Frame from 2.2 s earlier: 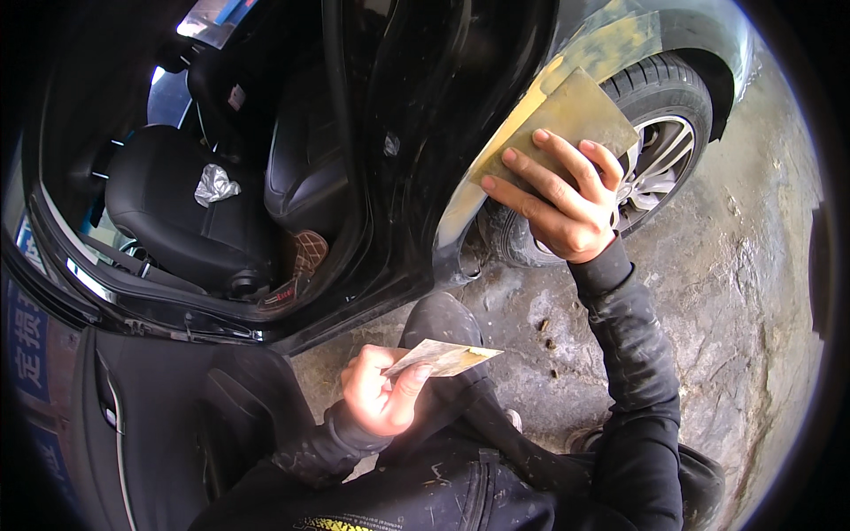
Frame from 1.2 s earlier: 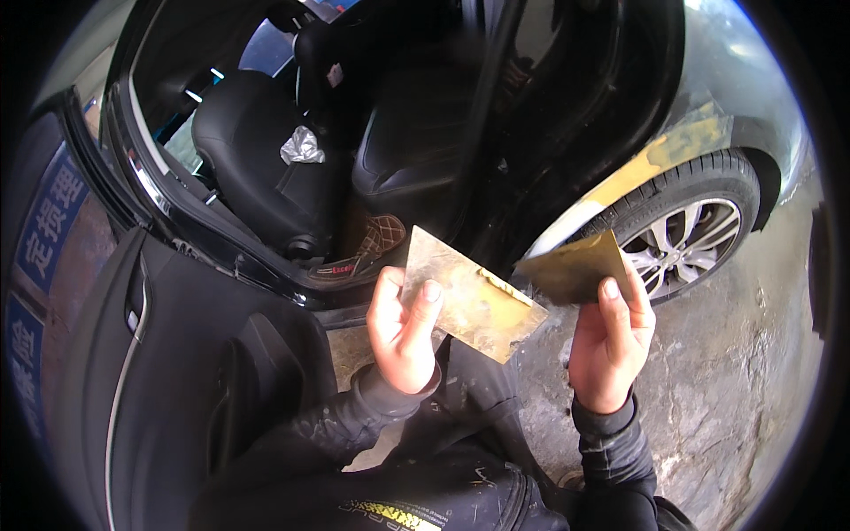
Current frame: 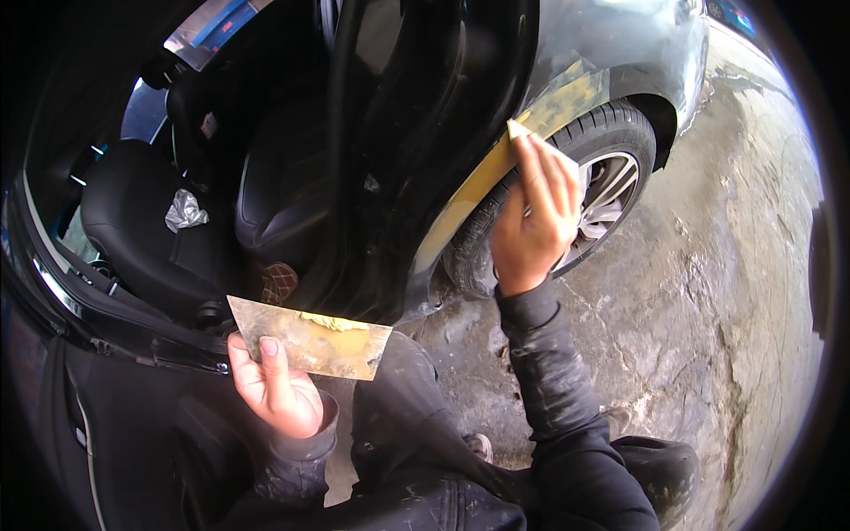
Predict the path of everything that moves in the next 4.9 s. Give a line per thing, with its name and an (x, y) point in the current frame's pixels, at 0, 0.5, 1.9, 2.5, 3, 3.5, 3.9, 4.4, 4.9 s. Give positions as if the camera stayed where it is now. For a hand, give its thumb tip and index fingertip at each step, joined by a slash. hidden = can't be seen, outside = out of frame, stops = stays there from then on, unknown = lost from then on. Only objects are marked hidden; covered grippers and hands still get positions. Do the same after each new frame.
flat putty spreader: (538, 149) (482, 246) (505, 213) (500, 203) (490, 214) (483, 234) (473, 249) (461, 267) (453, 281)
metal scraper with yellow putty blob: (313, 339) (316, 330) (316, 328) (383, 387) stops
left hand: (264, 340)/(266, 321) (276, 339)/(267, 313) (282, 305)/(291, 296) (377, 360)/(386, 355) stops
right hand: (529, 179)/(523, 136) (492, 273)/(480, 243) (504, 235)/(497, 210) (479, 223)/(468, 194) (469, 232)/(455, 210) (460, 251)/(446, 227) (453, 267)/(435, 243) (439, 278)/(422, 263) (434, 297)/(413, 282)

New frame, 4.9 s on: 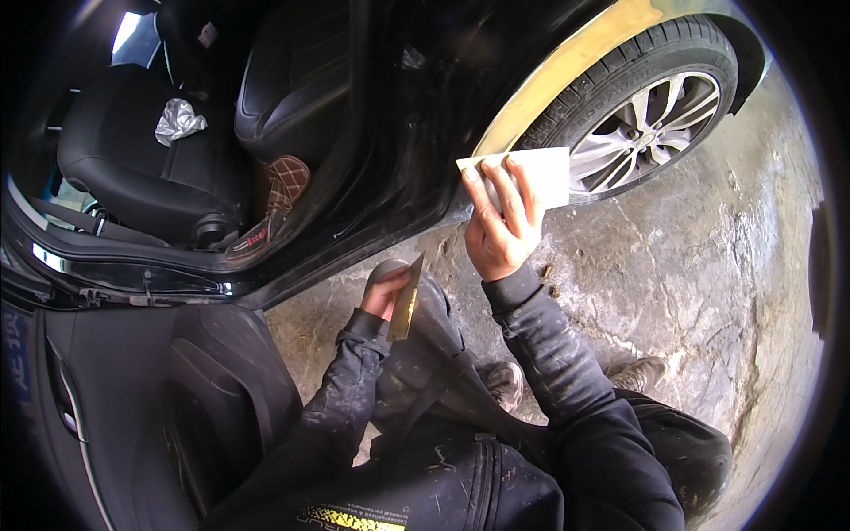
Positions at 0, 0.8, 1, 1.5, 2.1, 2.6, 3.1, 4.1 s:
flat putty spreader: (519, 178) (627, 97) (646, 76) (605, 110) (529, 181) (507, 197) (495, 238) (671, 189)
metal scraper with yellow putty blob: (406, 299) (407, 298) (402, 297) (403, 298) (400, 300) (401, 300) (407, 290) (389, 273)
left hand: (403, 276)/(414, 268) (401, 276)/(411, 274) (399, 274)/(407, 274) (399, 273)/(408, 273) (399, 275)/(407, 273) (399, 273)/(409, 270) (398, 261)/(410, 258) (364, 249)/(371, 232)
right hand: (490, 196)/(467, 173) (578, 129)/(551, 93) (595, 117)/(567, 93) (570, 138)/(551, 113) (495, 200)/(485, 173) (475, 217)/(461, 196) (528, 223)/(526, 216) (686, 172)/(675, 150)

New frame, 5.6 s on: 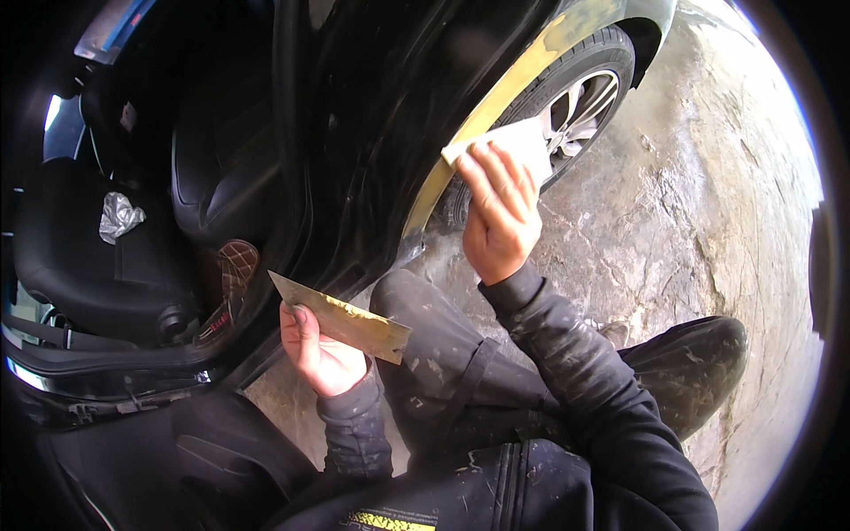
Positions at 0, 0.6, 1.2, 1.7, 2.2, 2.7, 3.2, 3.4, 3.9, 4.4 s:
flat putty spreader: (505, 153) (486, 246) (403, 318) (422, 277) (510, 193) (494, 178) (445, 270) (472, 260) (493, 298) (623, 76)
metal scraper with yellow putty blob: (343, 320) (336, 307) (310, 329) (332, 325) (351, 315) (356, 310) (361, 310) (365, 304) (367, 306) (373, 310)
left hand: (296, 310)/(301, 295) (290, 296)/(294, 282) (264, 314)/(263, 276) (274, 308)/(274, 270) (299, 296)/(301, 275) (309, 295)/(312, 269) (311, 299)/(312, 268) (324, 296)/(314, 277) (324, 296)/(326, 285) (322, 297)/(323, 268)
right hand: (483, 191)/(463, 159) (480, 268)/(464, 239) (410, 314)/(425, 247) (443, 263)/(445, 253) (523, 186)/(528, 171) (507, 163)/(508, 152) (435, 277)/(433, 268) (482, 260)/(481, 250) (494, 311)/(475, 287) (619, 92)/(620, 57)

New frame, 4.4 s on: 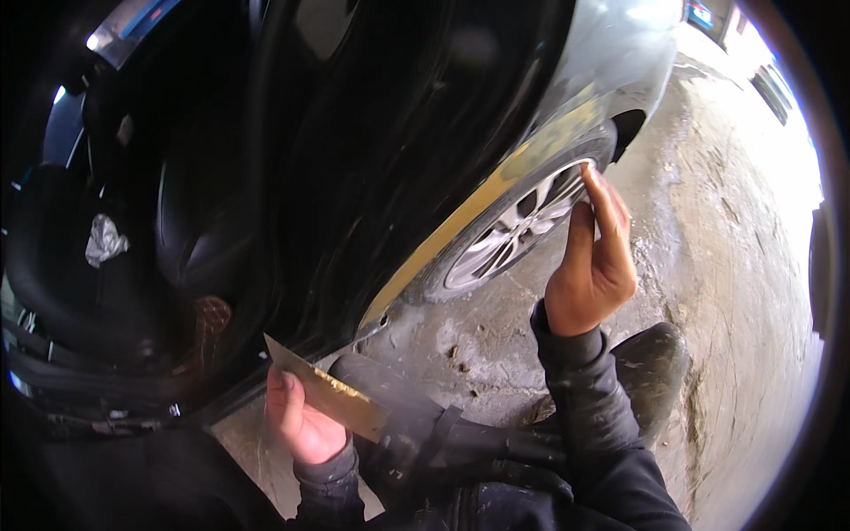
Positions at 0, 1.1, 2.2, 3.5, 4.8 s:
flat putty spreader: (588, 192) (423, 382) (562, 320) (657, 101) outside
metal scraper with yellow putty blob: (328, 393) (366, 444) (447, 370) (316, 382) (344, 402)
left hand: (285, 377)/(286, 353) (324, 450)/(319, 447) (401, 403)/(376, 372) (283, 404)/(269, 384) (313, 402)/(312, 399)
right hand: (582, 208)/(589, 173) (447, 381)/(423, 361) (572, 315)/(575, 298) (674, 141)/(668, 94) (629, 27)/outside

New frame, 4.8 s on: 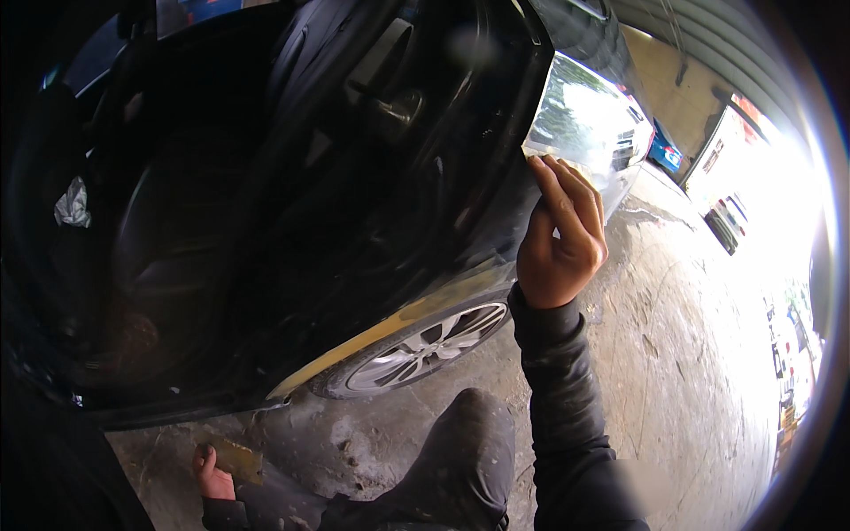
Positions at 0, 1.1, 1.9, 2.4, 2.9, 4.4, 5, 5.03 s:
flat putty spreader: (551, 166) (538, 241) (518, 283) (554, 228) (535, 195) (488, 265) (483, 281) (484, 284)
left hand: (208, 449)/(208, 446) (213, 444)/(212, 440) stops
right hand: (547, 208)/(535, 161) (510, 270)/(503, 227) (478, 306)/(473, 278) (510, 276)/(493, 263) (502, 261)/(472, 255) (444, 313)/(424, 303) (454, 314)/(434, 304) (456, 316)/(436, 306)

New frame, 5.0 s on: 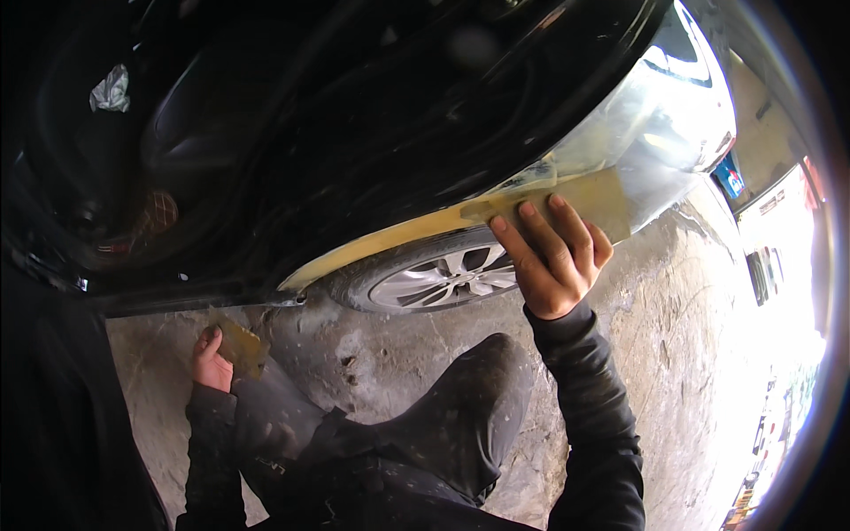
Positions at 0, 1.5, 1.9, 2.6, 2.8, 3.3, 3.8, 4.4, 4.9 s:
flat putty spreader: (555, 208) (657, 136) (635, 102) (585, 185) (586, 213) (654, 104) (619, 182) (584, 228) (675, 124)
right hand: (515, 238)/(499, 217) (638, 158)/(645, 115) (627, 135)/(634, 88) (555, 201)/(563, 152) (549, 209)/(557, 174) (651, 129)/(657, 92) (580, 186)/(593, 146) (543, 234)/(552, 203) (671, 146)/(676, 112)

